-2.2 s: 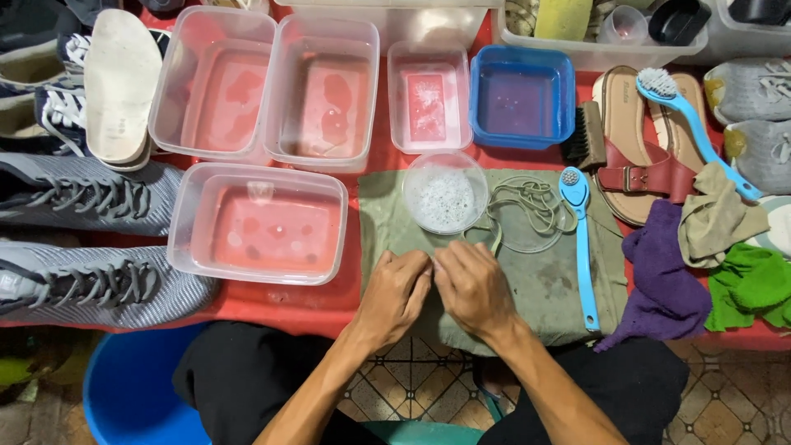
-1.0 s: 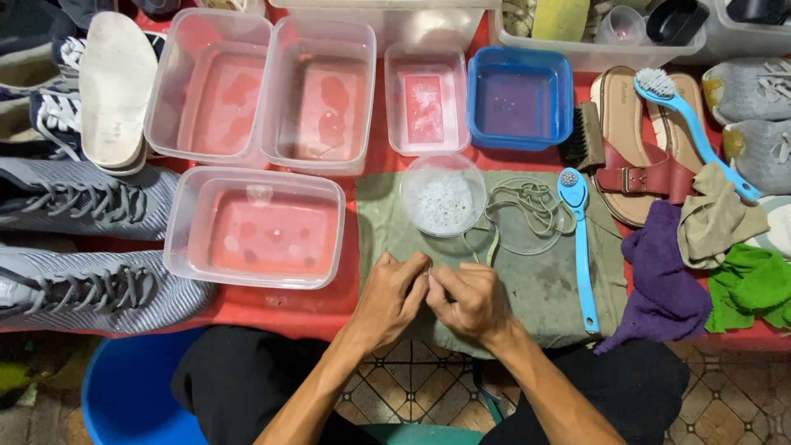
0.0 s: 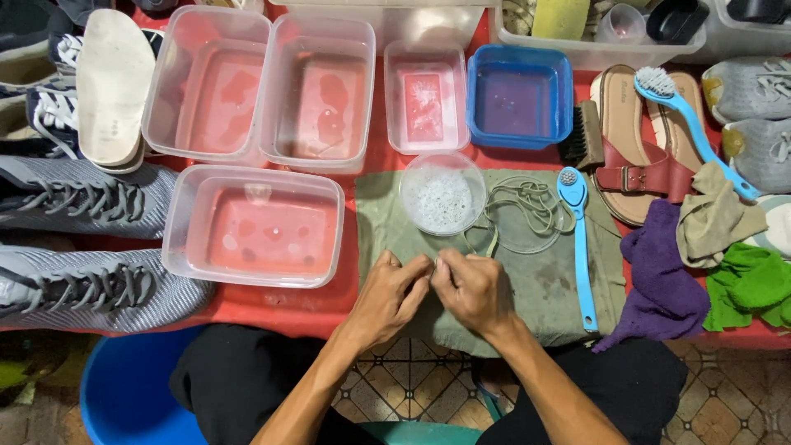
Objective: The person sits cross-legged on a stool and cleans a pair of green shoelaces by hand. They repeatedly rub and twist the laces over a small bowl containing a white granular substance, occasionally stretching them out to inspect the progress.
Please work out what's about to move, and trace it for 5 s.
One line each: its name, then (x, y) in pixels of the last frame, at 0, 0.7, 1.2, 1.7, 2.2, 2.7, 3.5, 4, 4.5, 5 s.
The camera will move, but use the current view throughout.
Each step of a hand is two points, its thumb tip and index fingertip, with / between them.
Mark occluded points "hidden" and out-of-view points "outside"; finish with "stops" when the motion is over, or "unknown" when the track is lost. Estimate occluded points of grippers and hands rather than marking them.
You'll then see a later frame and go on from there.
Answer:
left hand: (426, 278)/(425, 285) (425, 276)/(426, 282) (425, 274)/(428, 281) (427, 275)/(428, 280) (426, 275)/(427, 283) (423, 274)/(424, 282) (424, 275)/(428, 278) (422, 265)/(430, 269) (427, 273)/(436, 268) (430, 271)/(436, 277)
right hand: (439, 265)/(440, 275) (436, 273)/(440, 281) (435, 280)/(440, 290) (430, 277)/(439, 290) (433, 280)/(438, 292) (432, 277)/(438, 286) (439, 260)/(439, 271) (441, 265)/(438, 272) (466, 259)/(464, 279) (452, 253)/(454, 276)

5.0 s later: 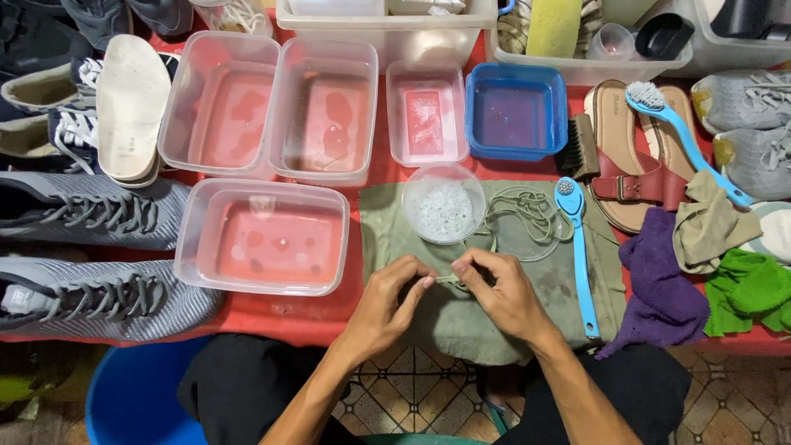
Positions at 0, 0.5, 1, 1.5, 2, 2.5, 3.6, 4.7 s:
green shoelace: (497, 219) (496, 221) (497, 237) (500, 252) (484, 243) (519, 253) (451, 280) (472, 260)
left hand: (433, 278)/(439, 283) (426, 275)/(432, 277) (443, 303)/(446, 255) (474, 248)/(460, 258) (415, 248)/(418, 241) (423, 246)/(382, 291) (449, 272)/(437, 277) (458, 267)/(471, 253)
right hand: (454, 260)/(456, 283) (466, 267)/(475, 293) (474, 298)/(469, 303) (535, 258)/(539, 265) (547, 248)/(567, 232) (622, 204)/(659, 240) (457, 306)/(464, 274) (497, 259)/(494, 263)

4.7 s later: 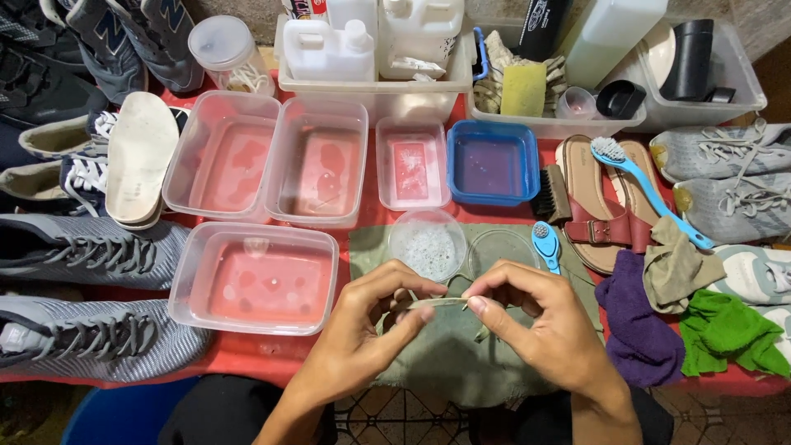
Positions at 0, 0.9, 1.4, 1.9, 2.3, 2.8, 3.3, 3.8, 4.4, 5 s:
green shoelace: (447, 302) (472, 307) (469, 327) (463, 324) (454, 319) (472, 266) (496, 274) (472, 287) (486, 285) (488, 285)
left hand: (434, 308)/(446, 295) (419, 296)/(422, 303) (459, 333)/(457, 333) (455, 328)/(450, 325) (447, 322)/(447, 312) (398, 297)/(393, 284) (378, 315)/(379, 303) (423, 296)/(420, 271) (438, 321)/(438, 311) (430, 311)/(431, 321)
right hand: (470, 300)/(469, 304) (534, 316)/(521, 333) (478, 333)/(472, 336) (473, 323)/(470, 326) (458, 323)/(462, 317) (499, 201)/(499, 195) (490, 172)/(492, 170) (469, 261)/(464, 253) (452, 310)/(446, 307) (437, 308)/(439, 315)

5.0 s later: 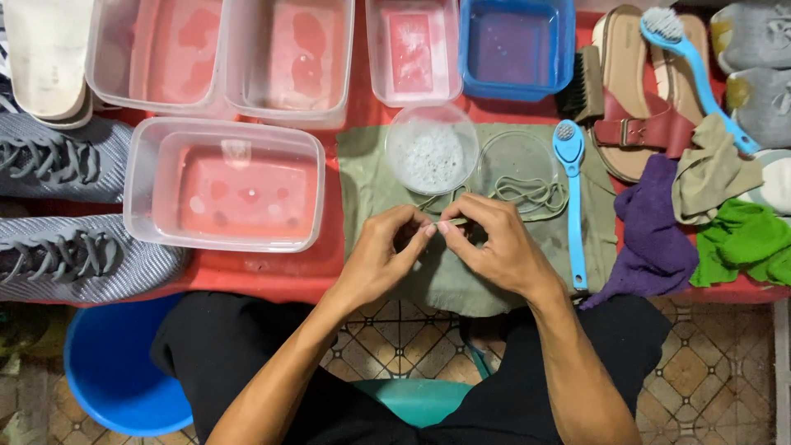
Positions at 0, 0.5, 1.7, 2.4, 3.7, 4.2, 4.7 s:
right hand: (440, 221)/(441, 229) (425, 225)/(432, 235) (431, 224)/(432, 229) (430, 219)/(432, 225) (419, 231)/(423, 233) (423, 230)/(429, 238) (418, 229)/(422, 240)

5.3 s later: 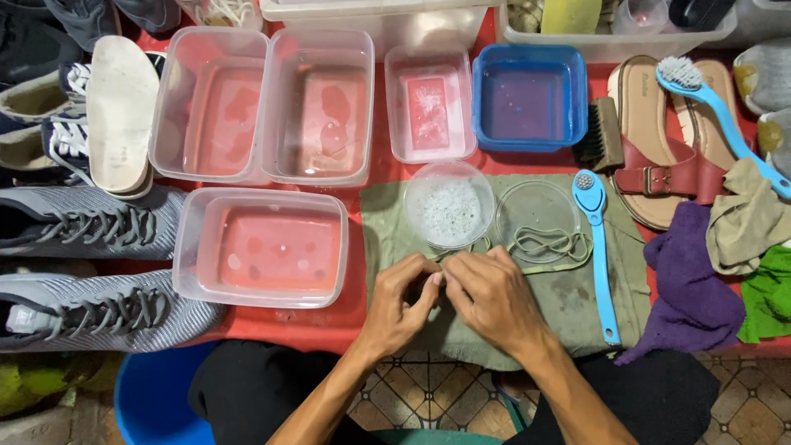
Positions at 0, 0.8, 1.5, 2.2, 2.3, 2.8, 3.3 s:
left hand: (436, 272)/(442, 281) (440, 273)/(446, 289) (432, 279)/(440, 277) (420, 264)/(420, 269) (419, 268)/(420, 268) (424, 270)/(426, 270) (434, 284)/(432, 290)
right hand: (444, 275)/(450, 282) (459, 269)/(455, 285) (438, 284)/(432, 277) (433, 277)/(429, 269) (429, 279)/(418, 262) (434, 277)/(420, 259) (437, 286)/(444, 295)

